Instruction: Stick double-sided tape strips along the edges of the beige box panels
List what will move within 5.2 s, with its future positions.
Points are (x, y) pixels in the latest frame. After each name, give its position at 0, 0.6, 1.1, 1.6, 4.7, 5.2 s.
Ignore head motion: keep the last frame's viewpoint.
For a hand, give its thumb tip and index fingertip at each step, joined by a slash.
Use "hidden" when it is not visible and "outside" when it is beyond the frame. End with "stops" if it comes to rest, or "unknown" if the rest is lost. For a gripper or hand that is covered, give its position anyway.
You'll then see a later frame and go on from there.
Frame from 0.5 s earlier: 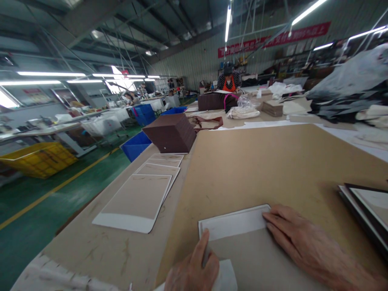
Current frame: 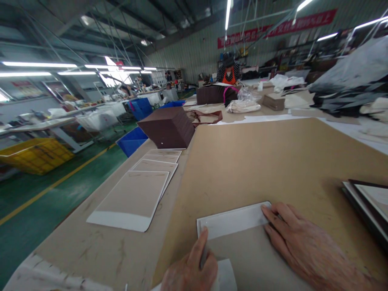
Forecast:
beige box panel with white edges: (252, 257) (252, 257) (252, 257) (252, 257) outside hidden
bunch of white tape strips: hidden outside outside outside hidden (174, 264)
right hand: (271, 231)/(262, 216) (278, 243)/(269, 227) (219, 246)/(206, 227) (219, 252)/(204, 230) outside unknown

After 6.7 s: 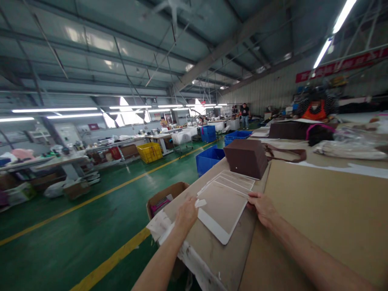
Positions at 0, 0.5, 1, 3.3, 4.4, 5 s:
beige box panel with white edges: (222, 208) outside outside stops
bunch of white tape strips: (198, 205) (208, 207) outside outside outside outside
left hand: (199, 206)/(197, 199) (206, 211)/(210, 204) outside outside outside outside
right hand: (247, 194)/(246, 194) outside outside outside outside outside

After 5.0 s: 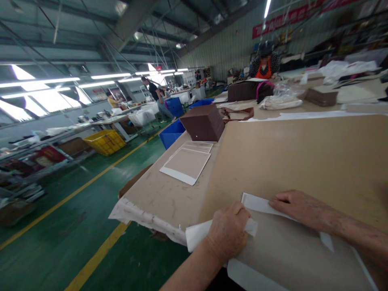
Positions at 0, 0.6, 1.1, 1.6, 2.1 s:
left hand: (244, 230)/(250, 221) (245, 230)/(251, 216) (239, 227)/(249, 216) (235, 226)/(247, 216) (236, 226)/(247, 216)
right hand: (268, 204)/(286, 213) (268, 202)/(282, 212) (324, 219)/(322, 219) (325, 222)/(322, 215) (329, 222)/(326, 214)

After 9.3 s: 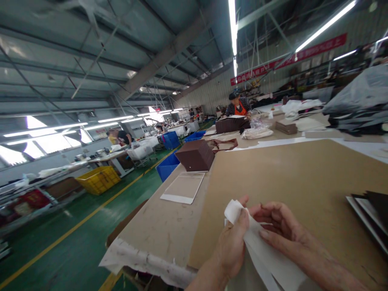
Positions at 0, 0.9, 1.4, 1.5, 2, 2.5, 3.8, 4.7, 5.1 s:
bunch of white tape strips: (255, 242) (245, 248) (245, 245) (246, 245) (251, 240) (239, 245) (214, 262) (218, 262) (219, 261)
white tape strip: hidden hidden hidden hidden hidden hidden (293, 243) (259, 227) (259, 227)
left hand: (244, 211)/(246, 199) (256, 229)/(255, 215) (244, 218)/(248, 220) (234, 210)/(243, 216) (244, 216)/(256, 219) (243, 220)/(241, 223) (231, 255)/(237, 251) (233, 258)/(234, 232) (234, 258)/(236, 233)
right hand: (262, 228)/(260, 214) (252, 247)/(239, 237) (248, 236)/(243, 242) (248, 235)/(248, 248) (245, 236)/(239, 239) (253, 224)/(252, 232) (276, 226)/(285, 241) (249, 220)/(255, 224) (249, 220)/(254, 224)

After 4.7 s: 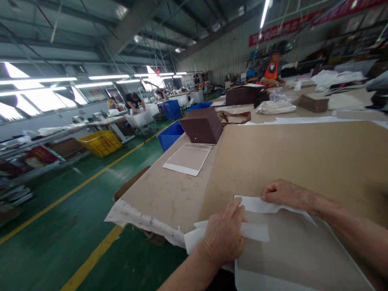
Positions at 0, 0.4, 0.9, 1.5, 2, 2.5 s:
white tape strip: (273, 207) (273, 207) (279, 208) (278, 212) (272, 207) (272, 207)
left hand: (241, 233)/(245, 209) (242, 233)/(246, 210) (241, 231)/(245, 209) (234, 232)/(243, 208) stops
right hand: (263, 199)/(267, 203) (262, 199)/(266, 203) (288, 206)/(284, 201) (309, 214)/(305, 206) (304, 205)/(301, 198) (310, 202)/(303, 189)

